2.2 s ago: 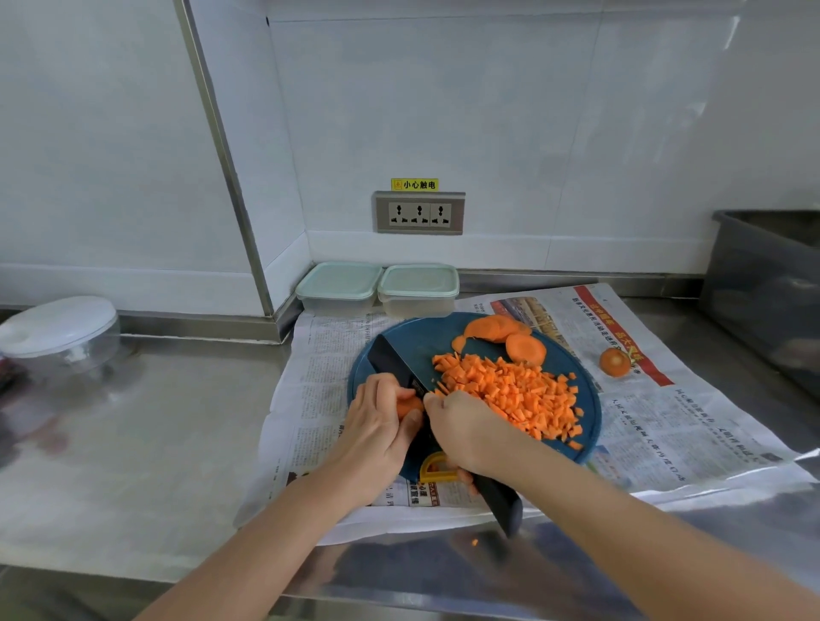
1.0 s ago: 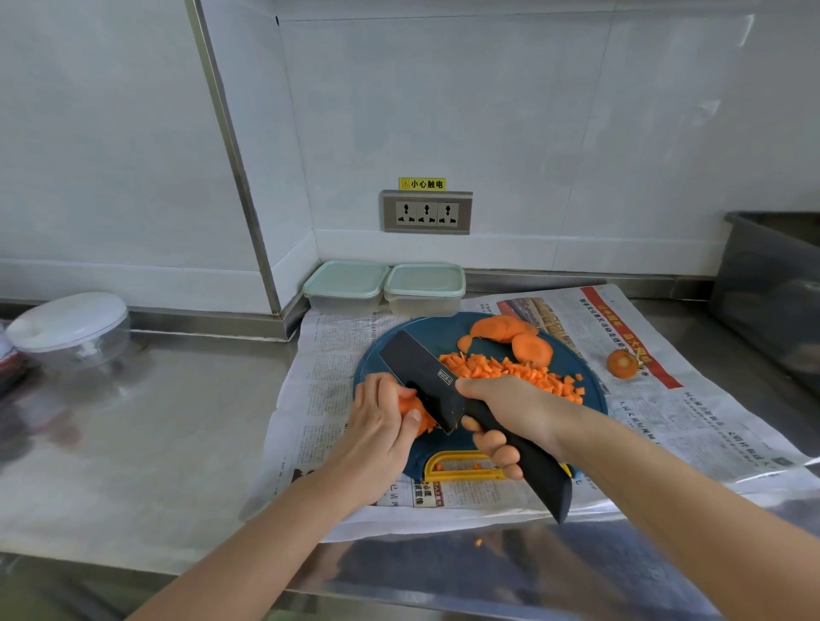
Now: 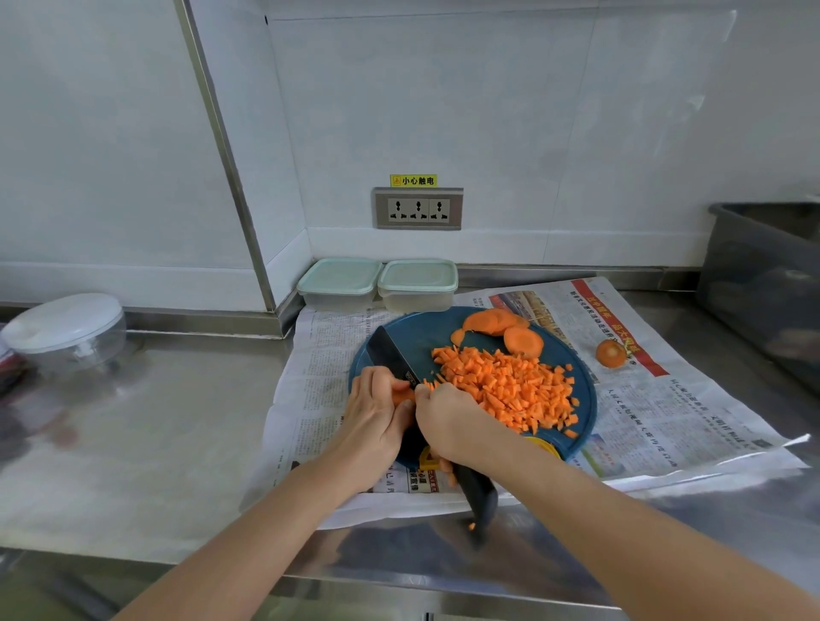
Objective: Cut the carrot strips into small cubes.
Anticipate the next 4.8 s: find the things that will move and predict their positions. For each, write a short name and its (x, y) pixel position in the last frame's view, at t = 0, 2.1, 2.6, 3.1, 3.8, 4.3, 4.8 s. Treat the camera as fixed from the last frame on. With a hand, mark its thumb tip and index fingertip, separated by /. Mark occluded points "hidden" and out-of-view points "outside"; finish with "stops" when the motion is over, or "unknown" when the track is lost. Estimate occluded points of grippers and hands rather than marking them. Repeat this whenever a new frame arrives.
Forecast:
black kitchen knife: (423, 403) (445, 399) (439, 402) (439, 403) (428, 404) (412, 402) (400, 400)
bunch of carrot strips: (404, 397) (396, 409) (390, 410) (394, 412) (398, 414) (391, 410) (385, 410)
left hand: (410, 391)/(406, 386) (401, 423)/(395, 375) (402, 430)/(394, 382) (389, 426)/(390, 380) (388, 420)/(391, 375) (385, 423)/(392, 379) (382, 427)/(387, 383)
right hand: (427, 401)/(423, 398) (448, 377)/(452, 422) (435, 379)/(443, 428) (431, 380)/(443, 426) (424, 394)/(432, 425) unknown

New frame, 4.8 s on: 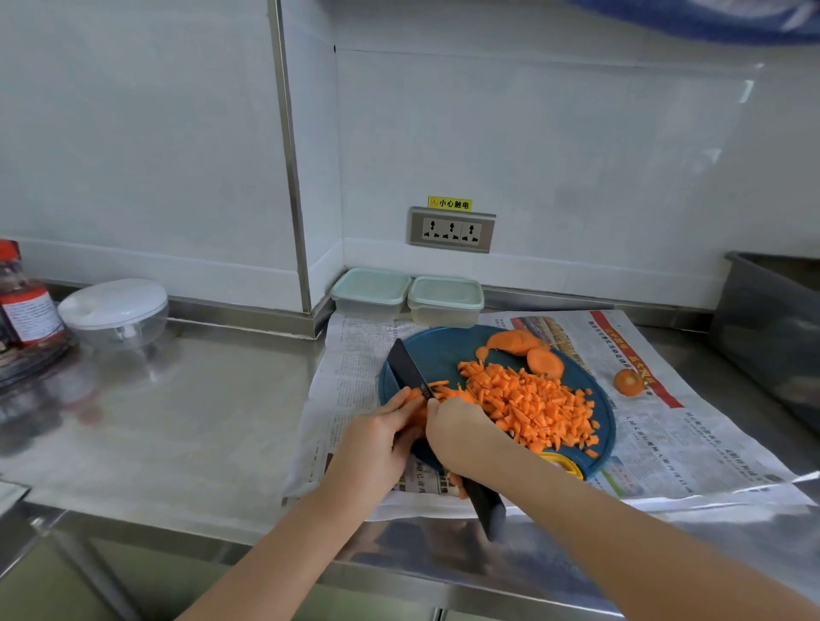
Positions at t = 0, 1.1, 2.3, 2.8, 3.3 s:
black kitchen knife: (430, 403) (465, 402) hidden hidden (435, 409)
right hand: (438, 421)/(443, 405) (460, 381)/(467, 426) unknown

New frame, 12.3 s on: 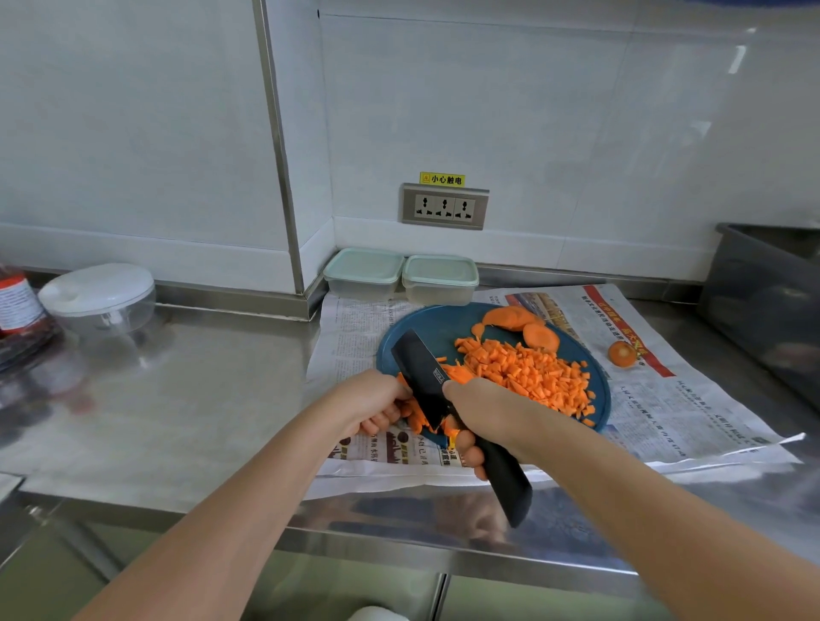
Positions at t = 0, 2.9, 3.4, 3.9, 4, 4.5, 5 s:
black kitchen knife: (447, 406) hidden hidden (425, 391) (419, 387) (418, 372) (406, 424)
bunch of carrot strips: (416, 411) (412, 408) (408, 402) (406, 401) (403, 401) (413, 406) (453, 375)
left hand: (409, 392)/(401, 409) (397, 387)/(388, 392) (391, 371)/(381, 391) (382, 373)/(379, 384) (382, 374)/(379, 383) (392, 371)/(378, 385) (342, 354)/(339, 367)

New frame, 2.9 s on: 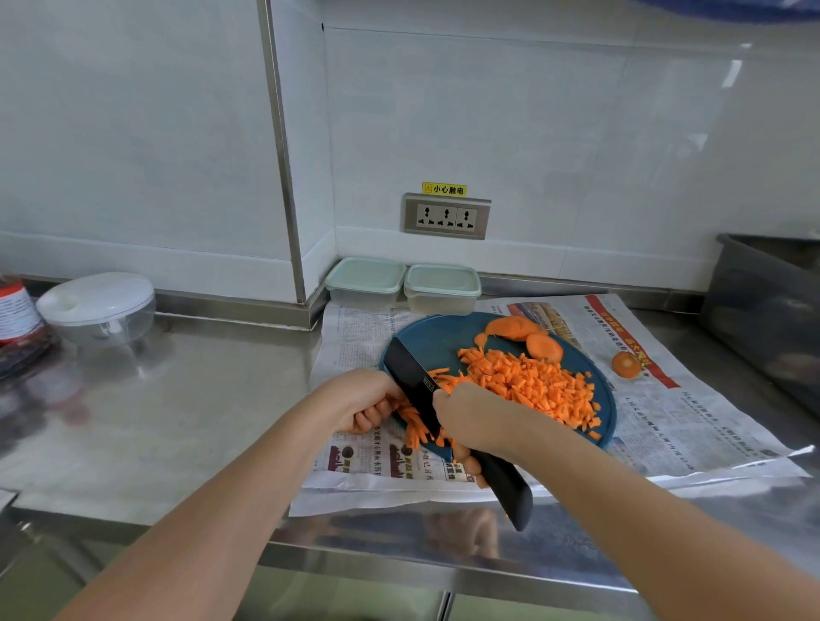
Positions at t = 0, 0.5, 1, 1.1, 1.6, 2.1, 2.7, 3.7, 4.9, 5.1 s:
black kitchen knife: hidden hidden (429, 404) (422, 400) (421, 384) (411, 438) (455, 423) (450, 425) (553, 364) (566, 369)
bunch of carrot strips: (415, 421) (411, 415) (409, 413) (406, 414) (417, 419) (458, 387) stops
small carrot piece: hidden hidden hidden hidden hidden (343, 369) (403, 415) (404, 415) hidden hidden
left hand: (400, 399)/(391, 405) (394, 383)/(383, 403) (384, 385)/(381, 396) (384, 386)/(382, 395) (395, 383)/(381, 398) (344, 366)/(341, 379) (403, 407)/(397, 428) (397, 413)/(400, 426) (467, 373)/(397, 367) (492, 373)/(427, 349)

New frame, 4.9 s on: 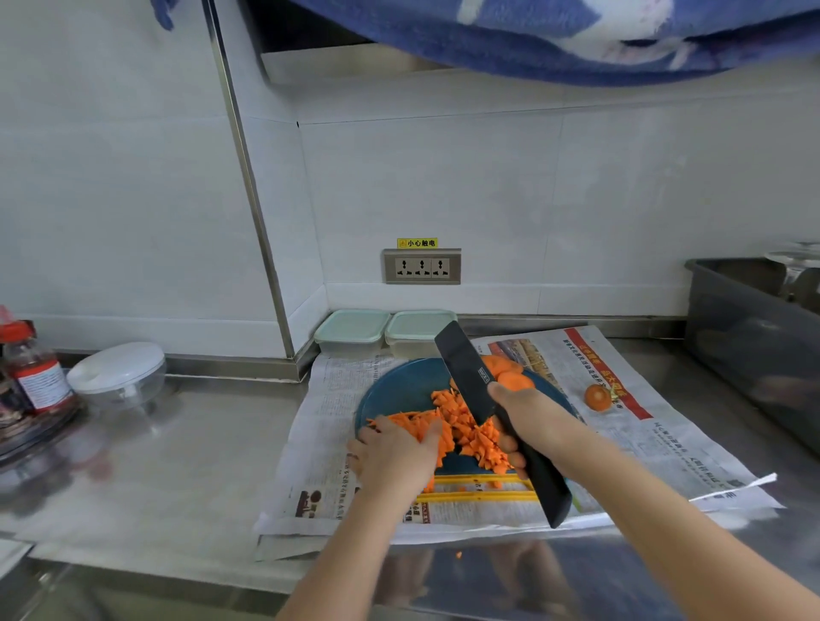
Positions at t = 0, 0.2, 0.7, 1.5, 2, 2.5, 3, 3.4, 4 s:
black kitchen knife: (495, 405) (507, 409) (504, 412) (499, 412) (502, 414) (491, 415) (503, 418) (498, 425) (501, 432)
left hand: (428, 416)/(368, 414) (454, 414)/(395, 395) (450, 414)/(400, 398) (447, 415)/(410, 393) (432, 442)/(427, 416) (446, 449)/(442, 394) (449, 432)/(437, 418) (450, 432)/(441, 427) (444, 434)/(439, 431)
right hand: (488, 384)/(498, 429) (499, 391)/(508, 440) (499, 391)/(507, 438) (495, 390)/(504, 435) (499, 396)/(509, 440) (486, 397)/(499, 442) (498, 400)/(509, 444) (496, 408)/(508, 454) (497, 413)/(508, 461)

